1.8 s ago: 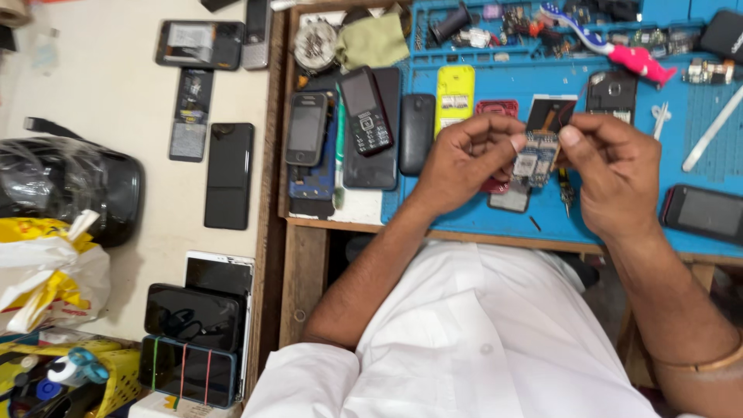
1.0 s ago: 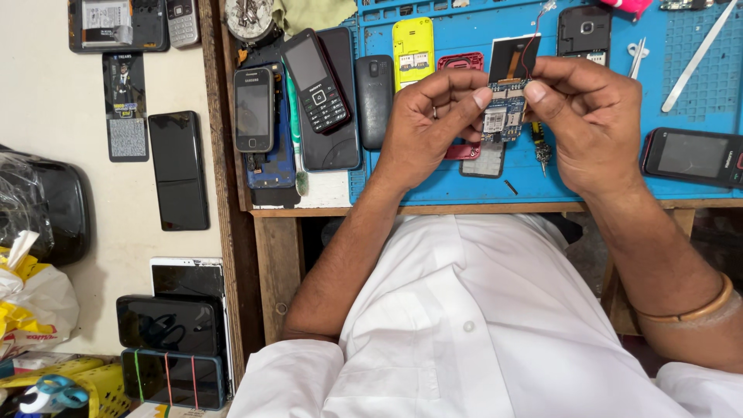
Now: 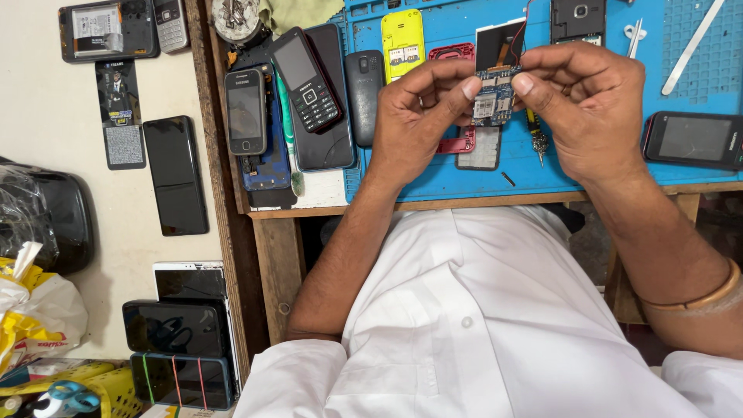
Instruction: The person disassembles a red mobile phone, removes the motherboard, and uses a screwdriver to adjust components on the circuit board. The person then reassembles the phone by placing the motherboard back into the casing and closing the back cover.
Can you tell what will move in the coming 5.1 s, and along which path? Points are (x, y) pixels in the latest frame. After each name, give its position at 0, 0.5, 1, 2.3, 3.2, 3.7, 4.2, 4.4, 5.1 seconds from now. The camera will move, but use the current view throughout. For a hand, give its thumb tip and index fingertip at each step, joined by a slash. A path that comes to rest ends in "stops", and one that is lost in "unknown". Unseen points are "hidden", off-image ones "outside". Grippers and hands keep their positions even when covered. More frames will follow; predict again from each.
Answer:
phone motherboard with attached screen: (496, 75) (495, 76) (497, 80) (501, 79) (486, 91) (488, 87) (489, 85) (494, 92) (507, 109)
left hand: (470, 90)/(476, 69) (469, 89)/(472, 66) (468, 90)/(471, 70) (475, 93)/(479, 64) (463, 97)/(466, 74) (465, 95)/(466, 70) (467, 94)/(467, 64) (471, 98)/(473, 63) (486, 115)/(490, 73)

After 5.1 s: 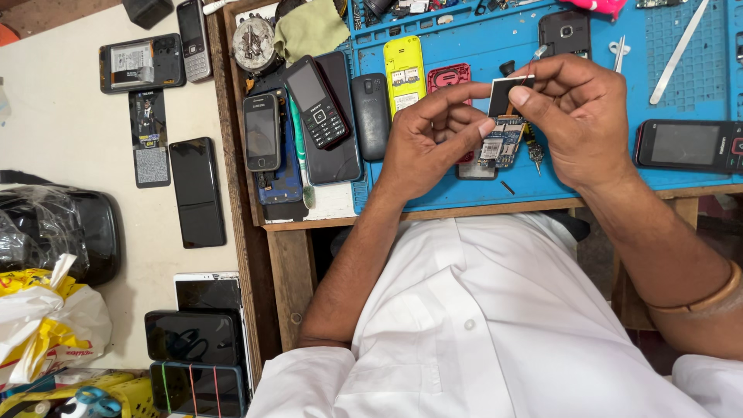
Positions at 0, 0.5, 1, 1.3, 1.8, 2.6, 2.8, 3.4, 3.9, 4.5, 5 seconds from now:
phone motherboard with attached screen: (505, 122) (491, 116) (498, 135) (499, 135) (497, 133) (491, 122) (490, 124) (494, 129) (493, 131) (485, 118) (491, 118)
left hand: (486, 128)/(487, 90) (472, 124)/(472, 84) (484, 136)/(489, 97) (485, 132)/(487, 93) (482, 132)/(485, 93) (474, 124)/(473, 86) (472, 125)/(471, 87) (477, 131)/(477, 94) (477, 133)/(479, 95) (467, 122)/(467, 86) (471, 125)/(470, 86)
right hand: (519, 94)/(518, 80) (508, 107)/(509, 74) (532, 90)/(531, 77) (536, 93)/(526, 83) (542, 80)/(534, 83) (537, 90)/(528, 79) (525, 100)/(523, 80) (555, 74)/(534, 77) (559, 77)/(528, 82) (518, 107)/(501, 77) (501, 127)/(497, 115)

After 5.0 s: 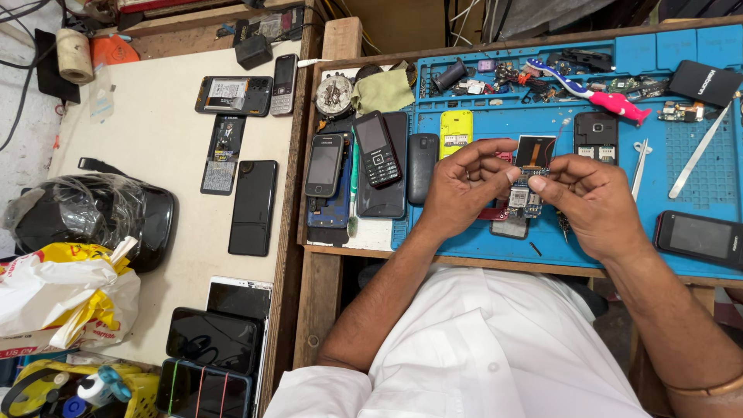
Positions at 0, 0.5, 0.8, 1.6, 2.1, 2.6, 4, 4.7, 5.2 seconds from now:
left hand: (514, 177)/(517, 146) (516, 177)/(518, 149) (518, 194)/(506, 164) (543, 306)/(552, 273) (536, 220)/(544, 183) (493, 162)/(483, 121) (515, 191)/(512, 167) (516, 190)/(512, 176) (517, 191)/(512, 180)
right hand: (538, 185)/(536, 175) (543, 179)/(541, 181) (551, 171)/(553, 176) (538, 176)/(542, 186) (543, 190)/(540, 190) (544, 180)/(543, 179) stops

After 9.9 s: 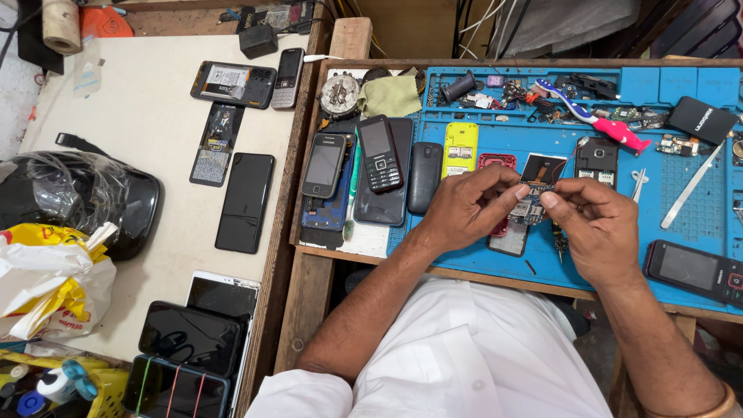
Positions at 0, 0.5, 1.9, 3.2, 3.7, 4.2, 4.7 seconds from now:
phone motherboard with attached screen: (535, 188) (536, 186) (534, 188) (581, 167) (522, 173) (500, 148) (516, 162)
yellow and black screwdriver: (557, 231) (557, 231) (557, 231) (557, 231) (557, 231) (553, 203) (623, 187)
left hand: (524, 193)/(519, 187) (523, 192)/(518, 186) (524, 193)/(519, 187) (479, 153)/(489, 145) (504, 173)/(509, 151) (484, 156)/(484, 143) (499, 171)/(500, 151)
right hand: (547, 201)/(550, 190) (548, 199)/(550, 189) (548, 199)/(552, 183) (593, 176)/(595, 174) (567, 190)/(559, 175) (551, 213)/(560, 181) (609, 194)/(635, 183)

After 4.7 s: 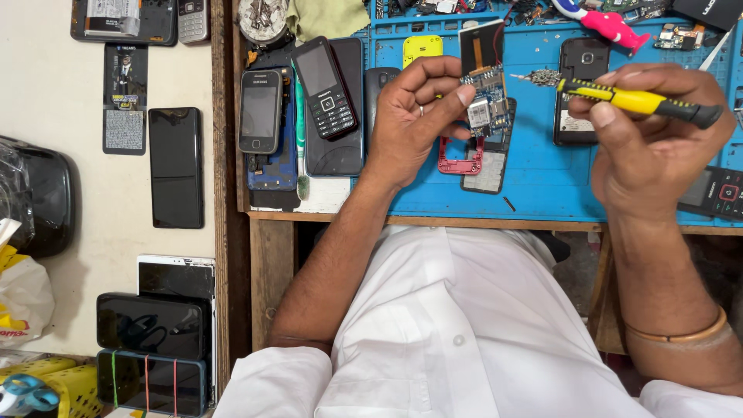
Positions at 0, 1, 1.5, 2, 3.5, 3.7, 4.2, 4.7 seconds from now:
phone motherboard with attached screen: (485, 78) (487, 82) (485, 80) (475, 99) (518, 117) (521, 116) (519, 111) (522, 117)
yellow and black screwdriver: (621, 99) (544, 146) (547, 139) (587, 95) (583, 101) (585, 98) (554, 113) (551, 120)
left hand: (465, 93)/(465, 66) (469, 95)/(466, 77) (469, 98)/(461, 76) (458, 101)/(478, 66) (501, 128)/(514, 104) (505, 130)/(514, 103) (504, 126)/(509, 101) (509, 133)/(509, 108)
right hand: (601, 107)/(632, 89) (527, 141)/(538, 127) (531, 137)/(543, 121) (567, 104)/(572, 84) (562, 112)/(580, 100) (562, 112)/(582, 99) (535, 118)/(550, 108) (529, 125)/(540, 114)

